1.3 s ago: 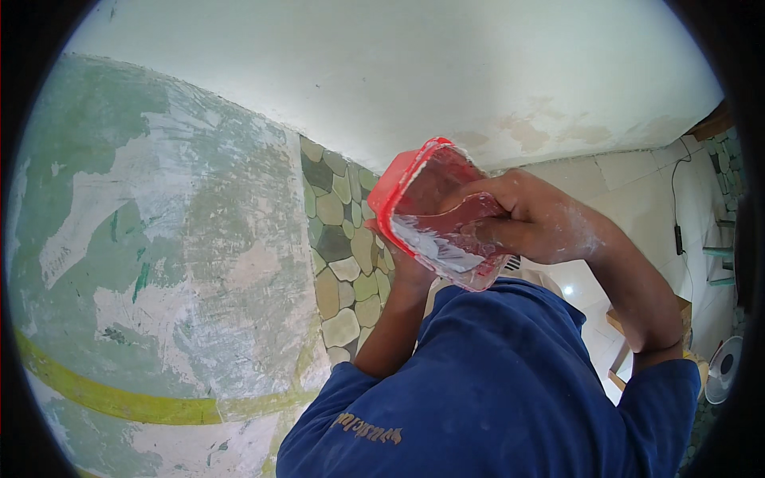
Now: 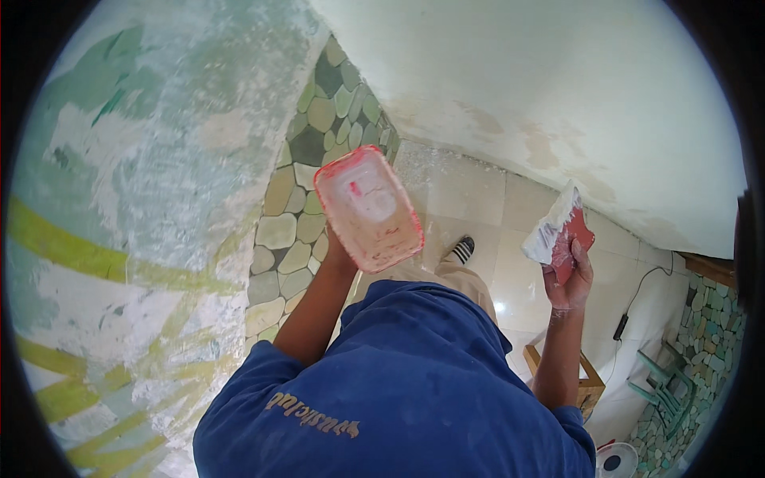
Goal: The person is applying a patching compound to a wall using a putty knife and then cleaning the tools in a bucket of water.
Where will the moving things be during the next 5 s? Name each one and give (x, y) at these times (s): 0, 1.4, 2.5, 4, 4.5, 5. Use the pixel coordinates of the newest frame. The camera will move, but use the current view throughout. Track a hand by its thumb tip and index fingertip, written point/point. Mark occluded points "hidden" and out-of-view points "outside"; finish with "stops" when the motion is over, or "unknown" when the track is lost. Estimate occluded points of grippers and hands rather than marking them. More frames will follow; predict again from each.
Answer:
red plastic tub: (368, 208) (330, 263) (371, 193) (362, 182) (376, 181) (392, 179)
red putty scraper: (562, 234) (487, 291) (523, 229) (444, 162) (458, 169) (468, 169)
left hand: (334, 195)/(367, 180) (302, 254)/(329, 241) (365, 178)/(394, 176) (356, 170)/(377, 179) (372, 166)/(390, 182) (391, 167)/(405, 184)
right hand: (576, 245)/(569, 220) (496, 303)/(497, 285) (532, 238)/(532, 225) (446, 163)/(448, 161) (460, 171)/(464, 170) (469, 172)/(473, 170)

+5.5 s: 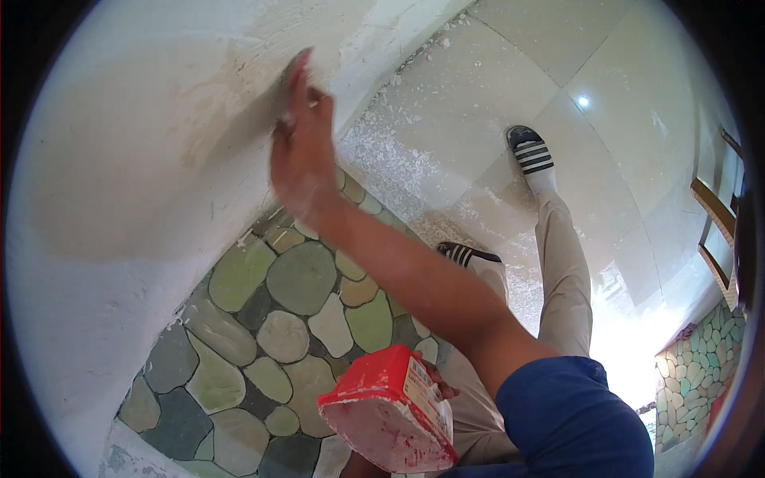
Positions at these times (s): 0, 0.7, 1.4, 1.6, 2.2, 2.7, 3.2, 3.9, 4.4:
red putty scraper: (296, 84) (397, 113) (397, 21) (311, 79) (358, 51) (404, 47) (279, 110) (214, 157) (337, 64)
right hand: (291, 126)/(312, 63) (417, 108)/(402, 92) (393, 35)/(403, 13) (326, 117)/(322, 81) (368, 84)/(363, 56) (409, 71)/(406, 50) (310, 142)/(290, 108) (246, 194)/(224, 152) (322, 102)/(339, 69)

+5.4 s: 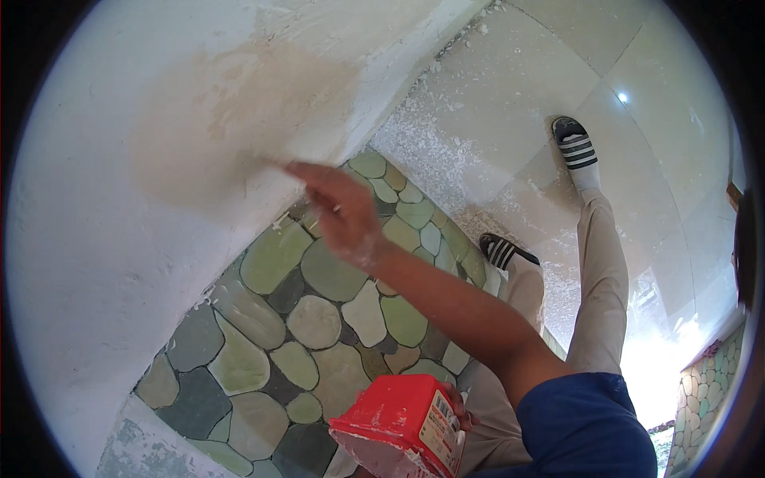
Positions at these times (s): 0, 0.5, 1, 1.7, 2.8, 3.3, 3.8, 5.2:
red putty scraper: (277, 165) (252, 176) (183, 276) hidden hidden hidden hidden hidden
right hand: (322, 182)/(299, 156) (288, 190)/(269, 154) (236, 285)/(208, 251) unknown

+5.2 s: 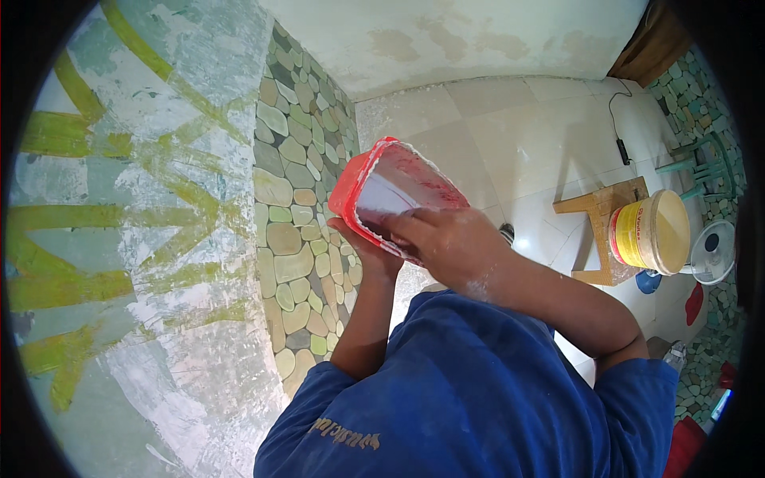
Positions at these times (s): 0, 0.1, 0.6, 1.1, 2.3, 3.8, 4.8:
red plastic tub: (394, 195) (393, 196) (390, 214) (396, 217) (399, 212) (393, 156) (338, 42)
red putty scraper: (388, 229) (386, 229) (395, 244) (407, 247) (407, 237) (533, 112) (451, 61)
left hand: (323, 226)/(363, 179) (324, 223)/(364, 180) (334, 225)/(380, 187) (340, 224)/(387, 191) (331, 217)/(378, 187) (373, 154)/(395, 140) (335, 36)/(360, 38)
right hand: (412, 243)/(394, 222) (411, 243)/(394, 221) (425, 254)/(408, 222) (433, 252)/(417, 222) (432, 237)/(408, 220) (546, 107)/(533, 102) (461, 60)/(459, 61)

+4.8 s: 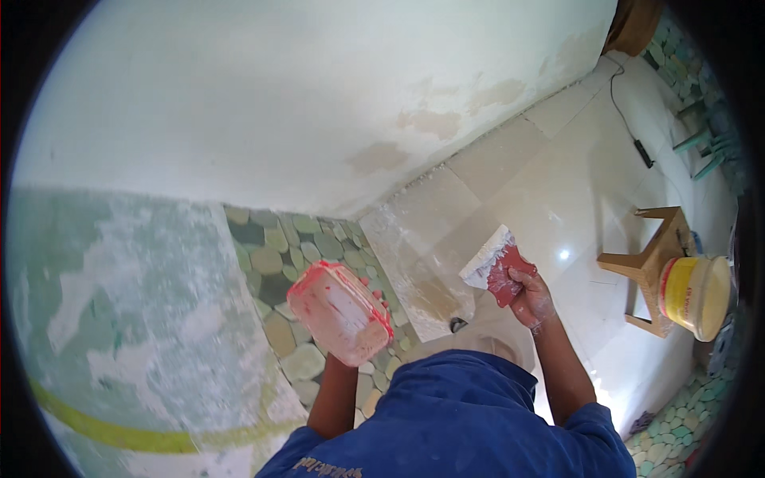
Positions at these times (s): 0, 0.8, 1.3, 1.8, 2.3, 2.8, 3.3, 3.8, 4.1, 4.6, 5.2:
red plastic tub: (341, 312) (295, 189) (298, 196) (315, 190) (319, 190) (321, 194) (320, 194) (322, 197) (320, 197) stops
red putty scraper: (497, 265) (404, 181) (368, 134) (397, 138) (342, 134) (397, 145) (334, 142) (379, 149) (331, 149) (364, 146) (377, 127)
left hand: (330, 301)/(363, 282) (294, 183)/(312, 178) (298, 198)/(314, 197) (315, 188)/(332, 189) (321, 189)/(338, 189) (324, 197)/(342, 196) (322, 192)/(341, 193) (323, 195)/(343, 195) (321, 196)/(340, 196) stops
right hand: (513, 269)/(505, 253) (408, 183)/(411, 180) (360, 150)/(370, 135) (398, 148)/(399, 140) (345, 152)/(347, 135) (398, 151)/(400, 145) (337, 157)/(340, 142) (378, 154)/(380, 150) (327, 160)/(333, 151) (362, 157)/(365, 150) (372, 141)/(378, 131)

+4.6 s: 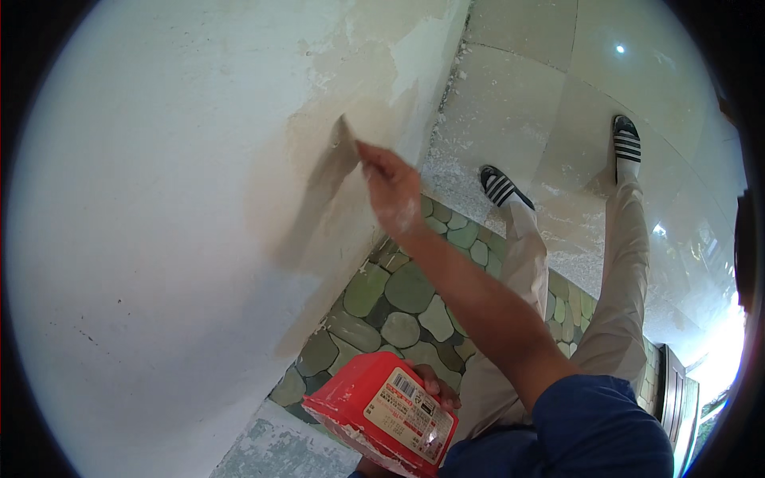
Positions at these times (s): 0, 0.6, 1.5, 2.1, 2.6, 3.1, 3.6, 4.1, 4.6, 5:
red plastic tub: (382, 413) (387, 413) (395, 420) (409, 414) (399, 402) (368, 401) (376, 390) (365, 392) (357, 396) (360, 397)
red putty scraper: (349, 143) (338, 96) (361, 144) (450, 102) (389, 77) (395, 101) (352, 112) (372, 63) (410, 64) (341, 120)
left hand: (372, 397)/(408, 357) (377, 393)/(415, 357) (387, 395)/(425, 357) (404, 392)/(441, 348) (391, 382)/(431, 340) (359, 386)/(401, 346) (368, 377)/(414, 337) (359, 369)/(404, 332) (352, 373)/(395, 337) (349, 385)/(392, 350)
right hand: (367, 166)/(358, 147) (357, 132)/(349, 101) (371, 144)/(356, 126) (453, 97)/(447, 93) (398, 96)/(397, 77) (401, 113)/(395, 97) (374, 130)/(364, 114) (384, 91)/(382, 68) (418, 76)/(412, 61) (364, 136)/(357, 116)

